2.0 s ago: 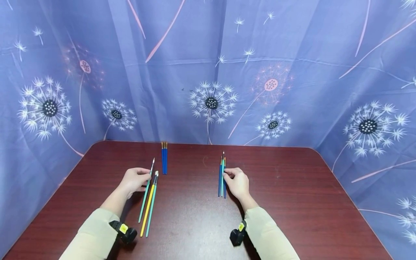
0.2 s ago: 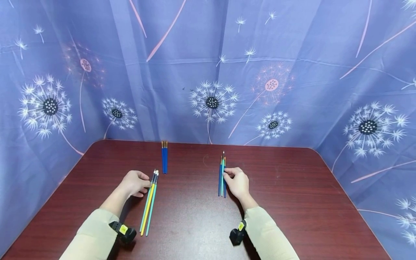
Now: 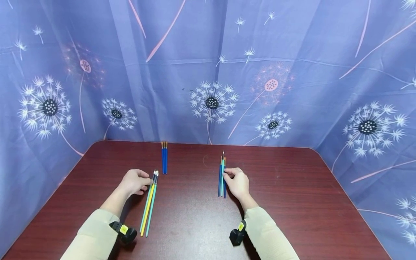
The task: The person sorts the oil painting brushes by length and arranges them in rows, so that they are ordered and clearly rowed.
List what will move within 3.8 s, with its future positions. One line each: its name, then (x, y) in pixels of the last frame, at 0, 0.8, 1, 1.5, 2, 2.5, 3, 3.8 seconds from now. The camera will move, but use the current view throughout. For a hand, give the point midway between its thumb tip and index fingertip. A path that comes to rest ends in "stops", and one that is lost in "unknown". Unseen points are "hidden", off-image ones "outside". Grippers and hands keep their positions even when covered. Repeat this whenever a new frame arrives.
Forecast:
left hand: (152, 180) (162, 169) (165, 168) (175, 166) (187, 163) (198, 163) (207, 163) (218, 161)

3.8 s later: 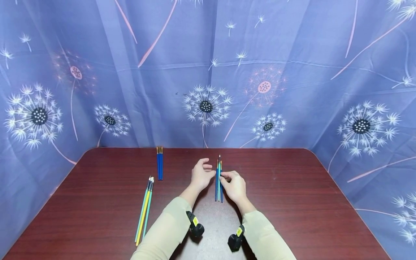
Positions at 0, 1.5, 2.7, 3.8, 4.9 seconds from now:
short blue paintbrush: (216, 182) (211, 176) (199, 175) (180, 168) (155, 162)
left hand: (214, 164) (215, 167) (201, 163) (181, 156) (155, 151)

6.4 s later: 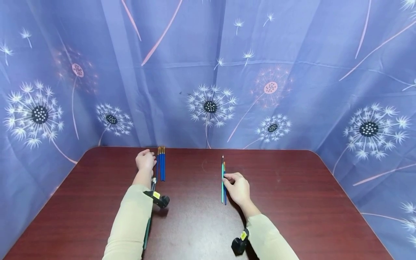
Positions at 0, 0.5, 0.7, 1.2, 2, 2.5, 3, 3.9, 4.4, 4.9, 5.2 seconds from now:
left hand: (150, 152) (153, 149) (154, 148) (153, 149) (165, 149) (176, 152) (186, 153) (206, 158) (217, 163) (222, 166) (223, 167)

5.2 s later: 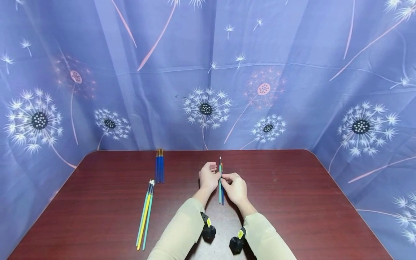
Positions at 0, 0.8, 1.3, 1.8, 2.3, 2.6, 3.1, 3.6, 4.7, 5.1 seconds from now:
long green paintbrush: (220, 180) (214, 179) (212, 179) (210, 178) (201, 178) (195, 178) (182, 180) (169, 183) (142, 197) (139, 205)
left hand: (220, 167) (218, 168) (216, 168) (213, 166) (203, 166) (197, 166) (184, 168) (172, 171) (144, 184) (142, 192)

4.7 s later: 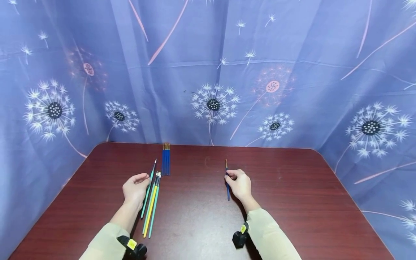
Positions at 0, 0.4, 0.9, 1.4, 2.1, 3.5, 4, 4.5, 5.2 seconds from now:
long green paintbrush: (149, 188) (146, 196) (148, 200) stops
short blue paintbrush: (228, 180) (228, 180) (228, 180) (227, 180) (228, 176) (210, 166) (198, 165) (184, 161) (176, 160)
left hand: (151, 176) (149, 184) (150, 187) (151, 180) stops
right hand: (228, 174) (228, 174) (228, 174) (228, 174) (229, 173) (211, 163) (199, 159) (186, 157) (178, 156)

